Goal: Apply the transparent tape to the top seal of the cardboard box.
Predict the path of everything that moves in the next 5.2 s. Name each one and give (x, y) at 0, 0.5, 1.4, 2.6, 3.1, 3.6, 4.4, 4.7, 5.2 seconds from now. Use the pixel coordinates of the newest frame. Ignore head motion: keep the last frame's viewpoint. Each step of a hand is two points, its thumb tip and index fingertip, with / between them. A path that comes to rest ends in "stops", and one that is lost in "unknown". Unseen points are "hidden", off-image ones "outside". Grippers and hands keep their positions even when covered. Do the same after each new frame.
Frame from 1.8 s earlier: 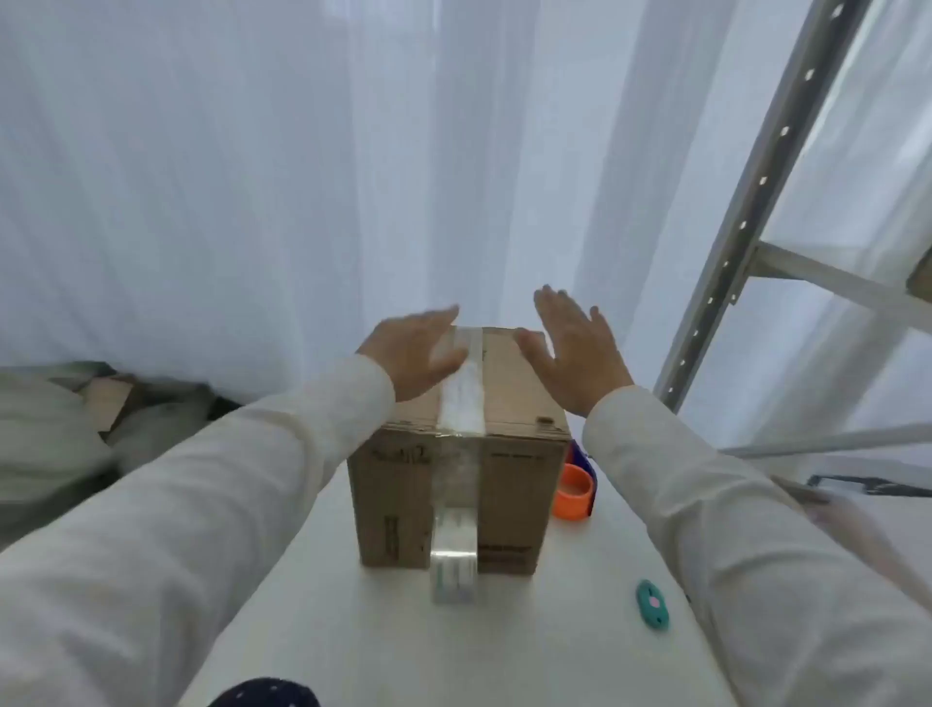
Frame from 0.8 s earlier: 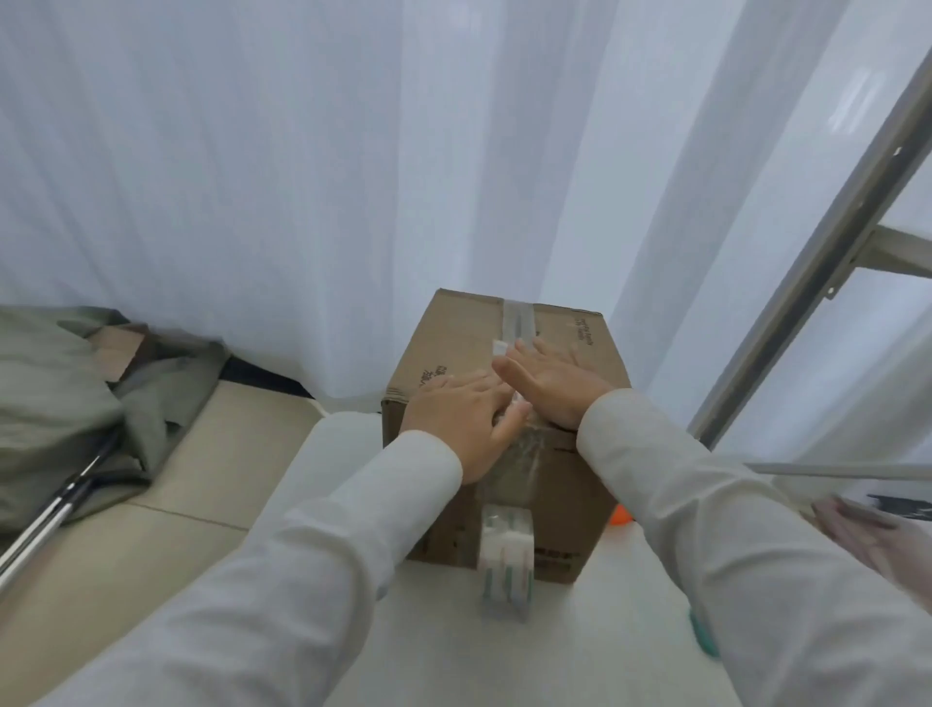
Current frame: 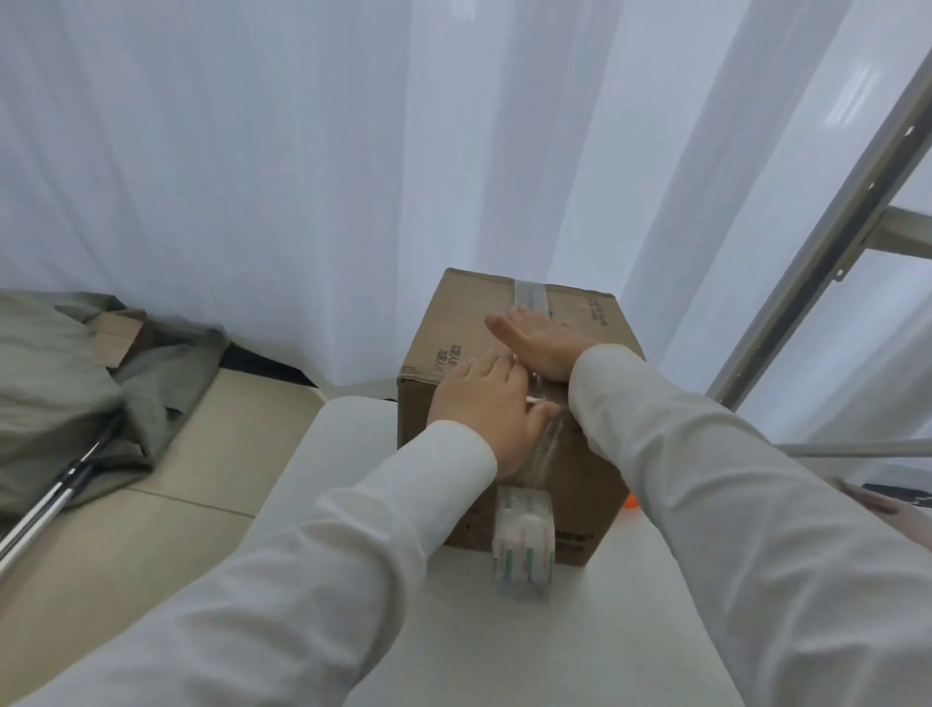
left hand: (554, 388)/(526, 342) (550, 387)/(531, 341) (529, 419)/(529, 345) (516, 405)/(531, 361) (555, 432)/(533, 363) (512, 413)/(532, 359) (528, 417)/(530, 365) stops
right hand: (485, 315)/(506, 343) (506, 351)/(492, 347) (531, 408)/(538, 353) (512, 415)/(541, 364) (521, 410)/(540, 373) (548, 422)/(543, 366) (544, 426)/(542, 372) (525, 421)/(544, 379) (528, 426)/(541, 380)

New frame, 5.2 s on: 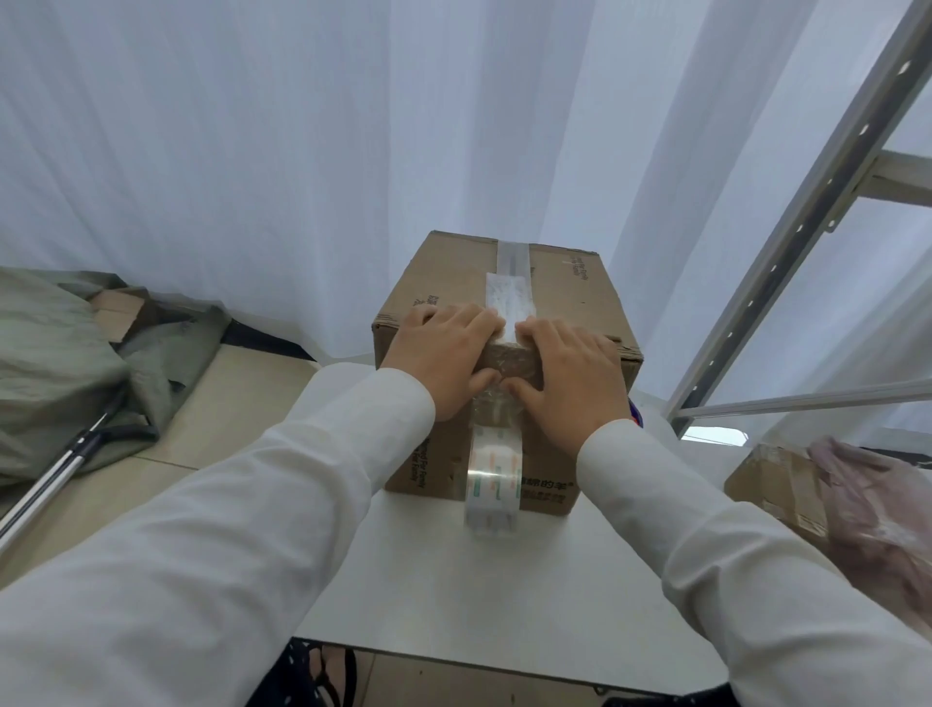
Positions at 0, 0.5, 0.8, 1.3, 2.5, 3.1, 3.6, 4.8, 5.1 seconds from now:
left hand: (504, 363)/(505, 315) (505, 369)/(506, 316) (506, 374)/(504, 316) (505, 380)/(504, 315) (496, 393)/(502, 313) (490, 393)/(496, 309) (498, 389)/(500, 307) (487, 382)/(499, 308) (497, 392)/(502, 307)
right hand: (501, 373)/(515, 328) (507, 377)/(516, 329) (507, 379)/(515, 331) (504, 389)/(512, 329) (499, 402)/(515, 325) (488, 399)/(515, 317) (492, 397)/(513, 318) (503, 398)/(517, 325) (492, 403)/(515, 322)

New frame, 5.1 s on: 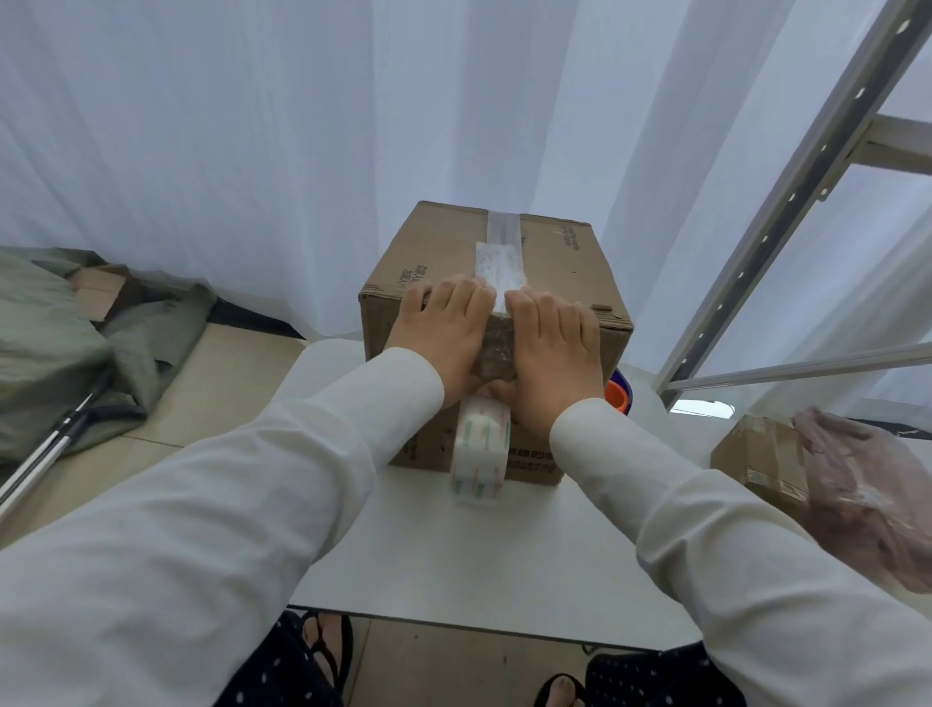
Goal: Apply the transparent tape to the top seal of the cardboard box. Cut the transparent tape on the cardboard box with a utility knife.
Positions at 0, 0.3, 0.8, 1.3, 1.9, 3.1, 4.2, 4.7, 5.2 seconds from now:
small teal utility knife: hidden hidden hidden hidden hidden hidden (540, 368) (484, 380) (499, 362)
left hand: (487, 363)/(492, 276) (467, 382)/(471, 293) (482, 375)/(493, 287) (483, 376)/(498, 283) (481, 366)/(488, 282) (491, 392)/(473, 426) (522, 401)/(518, 425) (507, 403)/(507, 433) (509, 408)/(508, 425)
right hand: (482, 374)/(505, 292) (482, 367)/(508, 283) (482, 378)/(509, 291) (481, 377)/(504, 284) (496, 368)/(504, 291) (657, 497)/(657, 473) (509, 374)/(506, 369) (460, 390)/(454, 381) (474, 373)/(465, 361)

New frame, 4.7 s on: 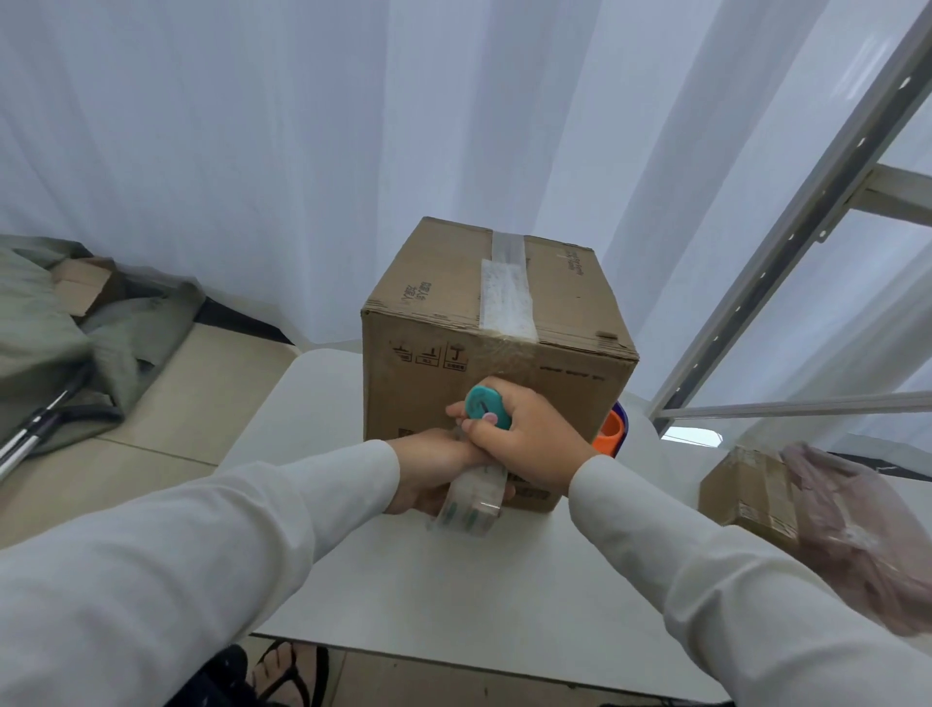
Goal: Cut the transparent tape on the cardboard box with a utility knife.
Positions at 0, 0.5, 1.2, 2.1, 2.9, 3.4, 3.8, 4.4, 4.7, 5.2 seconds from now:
small teal utility knife: (486, 407) (505, 389) (477, 412) (465, 413) (490, 416) (528, 417) (516, 416) (496, 417) (473, 412) (461, 417)
right hand: (461, 416)/(455, 406) (477, 400)/(469, 387) (468, 404)/(478, 399) (462, 403)/(472, 399) (488, 406)/(492, 398) (521, 407)/(530, 405) (504, 410)/(508, 403) (493, 408)/(496, 400) (472, 406)/(468, 388) (470, 413)/(467, 397)

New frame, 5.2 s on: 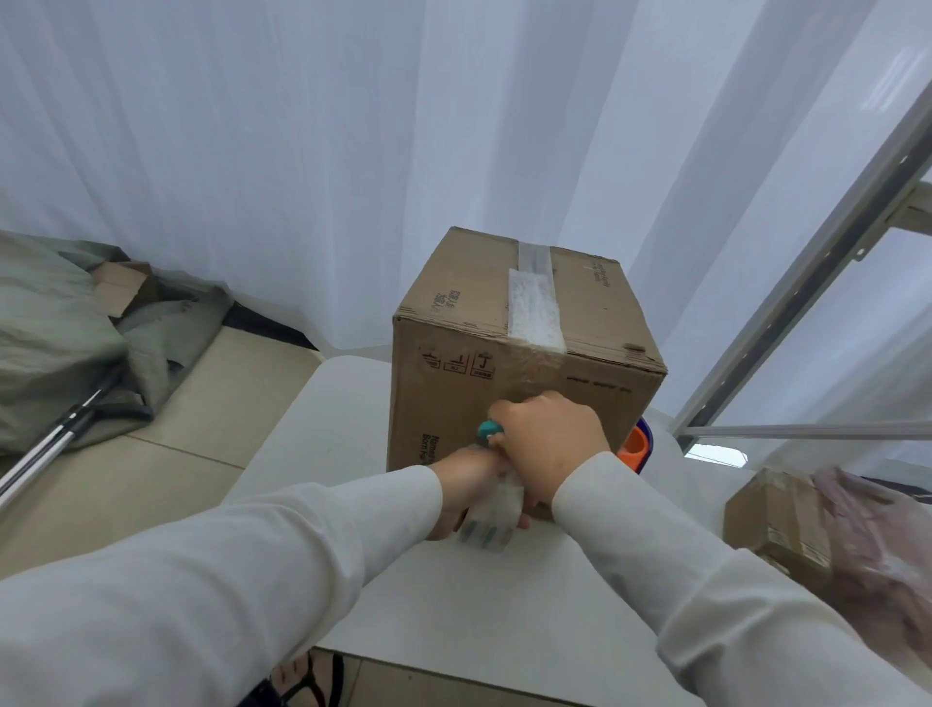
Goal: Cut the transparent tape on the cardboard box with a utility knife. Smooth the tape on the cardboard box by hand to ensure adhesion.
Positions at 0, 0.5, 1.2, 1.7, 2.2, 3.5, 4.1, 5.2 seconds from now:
roll of transparent tape: (492, 509) (432, 549) (418, 528) stops
small teal utility knife: (489, 430) (552, 505) (541, 547) stops
left hand: (524, 458)/(542, 479) (470, 533)/(451, 528) (528, 382)/(530, 342) (500, 427)/(506, 320) (509, 428)/(501, 324) (531, 386)/(520, 327) (531, 361)/(528, 322) (530, 359)/(525, 324)
right hand: (497, 426)/(494, 410) (547, 516)/(549, 497) (554, 366)/(566, 328) (509, 424)/(555, 338) (502, 413)/(556, 334) (524, 372)/(540, 310) (522, 361)/(525, 319) (520, 307)/(514, 341)

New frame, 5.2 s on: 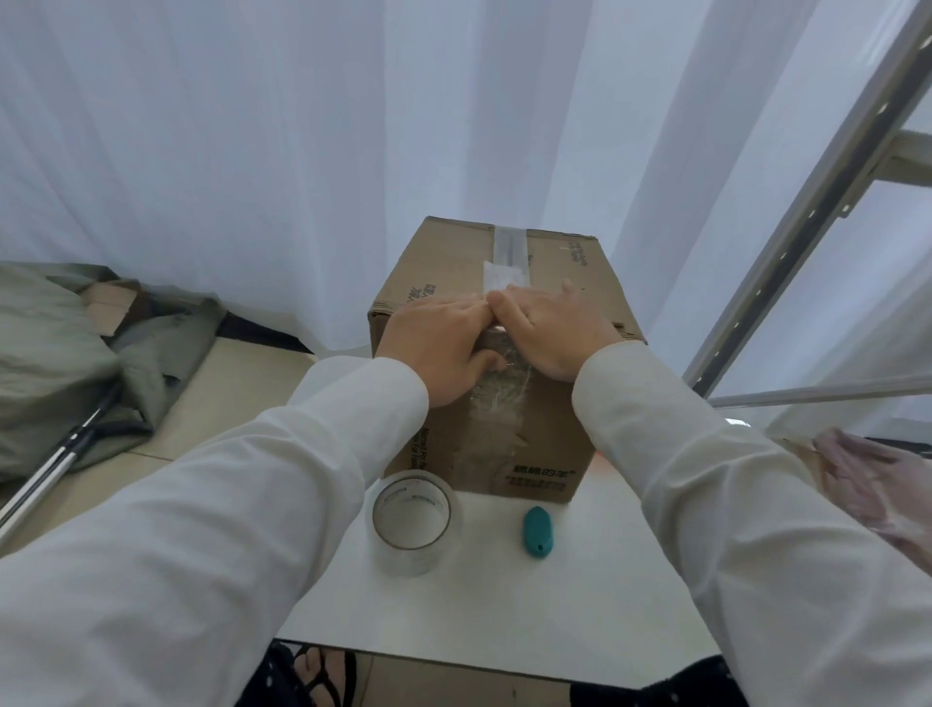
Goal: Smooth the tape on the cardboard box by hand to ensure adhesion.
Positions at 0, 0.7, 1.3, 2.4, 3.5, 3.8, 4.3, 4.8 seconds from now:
left hand: (508, 343)/(502, 309) (492, 398)/(491, 310) (460, 423)/(486, 304) (490, 394)/(487, 315) (497, 367)/(494, 327) (498, 363)/(495, 326) (497, 357)/(497, 306) (474, 424)/(481, 308)
right hand: (494, 291)/(494, 327) (500, 385)/(521, 314) (513, 406)/(520, 316) (502, 378)/(521, 314) (490, 265)/(475, 275) (483, 267)/(474, 287) (493, 358)/(495, 301) (509, 420)/(538, 321)

